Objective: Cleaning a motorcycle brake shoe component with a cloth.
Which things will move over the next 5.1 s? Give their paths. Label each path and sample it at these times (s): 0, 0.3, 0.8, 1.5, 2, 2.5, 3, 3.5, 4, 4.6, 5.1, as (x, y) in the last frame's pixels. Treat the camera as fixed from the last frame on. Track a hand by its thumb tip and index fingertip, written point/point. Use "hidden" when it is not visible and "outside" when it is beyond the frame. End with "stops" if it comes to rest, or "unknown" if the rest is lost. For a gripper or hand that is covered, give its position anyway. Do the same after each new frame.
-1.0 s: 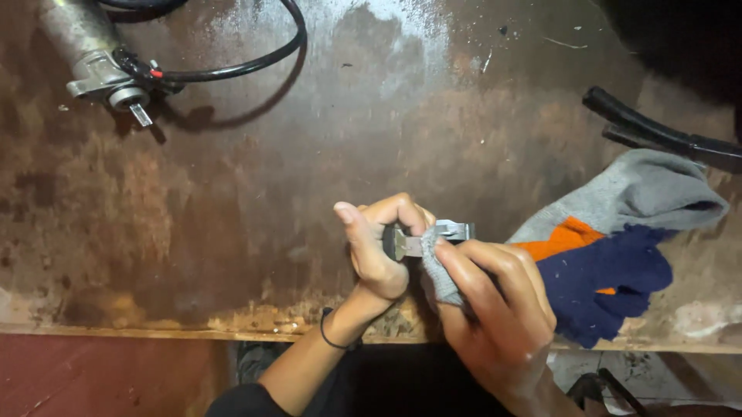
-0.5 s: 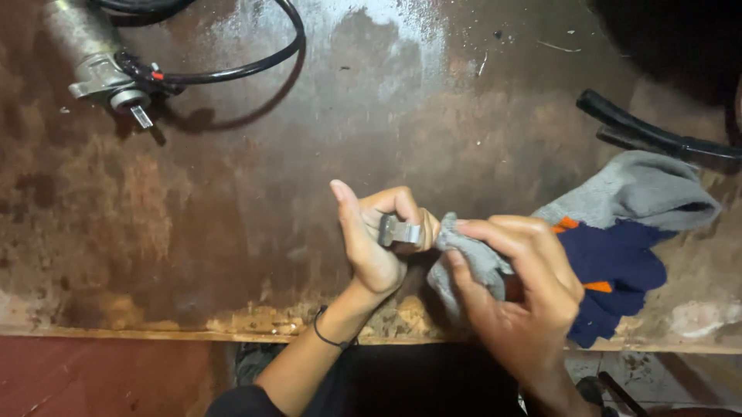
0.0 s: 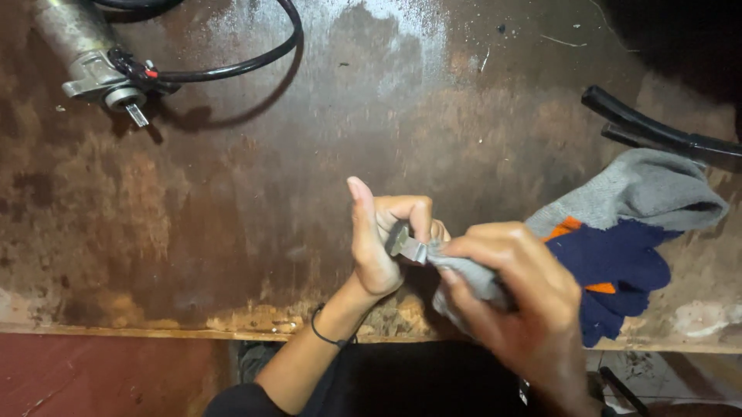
curved metal brake shoe: (408, 246) (414, 243) (423, 249) (415, 215) (423, 210) (425, 234) (437, 251) (449, 260) (427, 257) (419, 233) (420, 220)
grey knit cloth with orange trim: (467, 285) (464, 281) (472, 288) (479, 263) (508, 254) (547, 252) (511, 257) (480, 252) (492, 284) (469, 273) (439, 268)
left hand: (339, 185)/(406, 247) (350, 197)/(417, 245) (360, 208)/(427, 249) (357, 170)/(422, 202) (420, 173)/(419, 156) (387, 170)/(415, 154) (424, 176)/(464, 210) (434, 182)/(438, 199) (397, 186)/(429, 193) (376, 194)/(411, 196) (375, 199)/(412, 201)
right hand: (453, 265)/(463, 240) (445, 271)/(452, 244) (456, 266)/(465, 248) (502, 209)/(498, 188) (539, 208)/(557, 164) (607, 195)/(615, 162) (545, 213)/(573, 165) (466, 241)/(484, 218) (487, 272)/(498, 246) (483, 263)/(482, 227) (424, 283)/(436, 238)

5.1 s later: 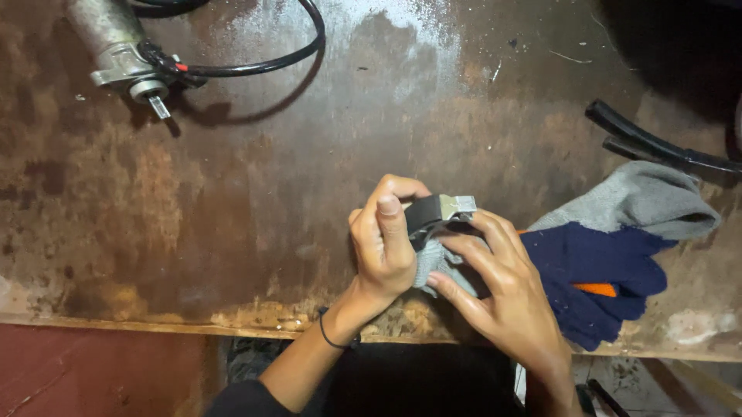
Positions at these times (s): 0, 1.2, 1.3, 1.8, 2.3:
curved metal brake shoe: (431, 220) (405, 238) (405, 243) (384, 249) (388, 251)
grey knit cloth with orange trim: (446, 269) (569, 278) (543, 268) (466, 241) (488, 246)
left hand: (391, 197)/(423, 202) (347, 161)/(406, 189) (346, 160)/(408, 187) (330, 151)/(389, 188) (334, 151)/(392, 188)
right hand: (431, 283)/(443, 239) (601, 246)/(587, 226) (595, 221)/(599, 199) (477, 282)/(497, 260) (487, 259)/(502, 244)

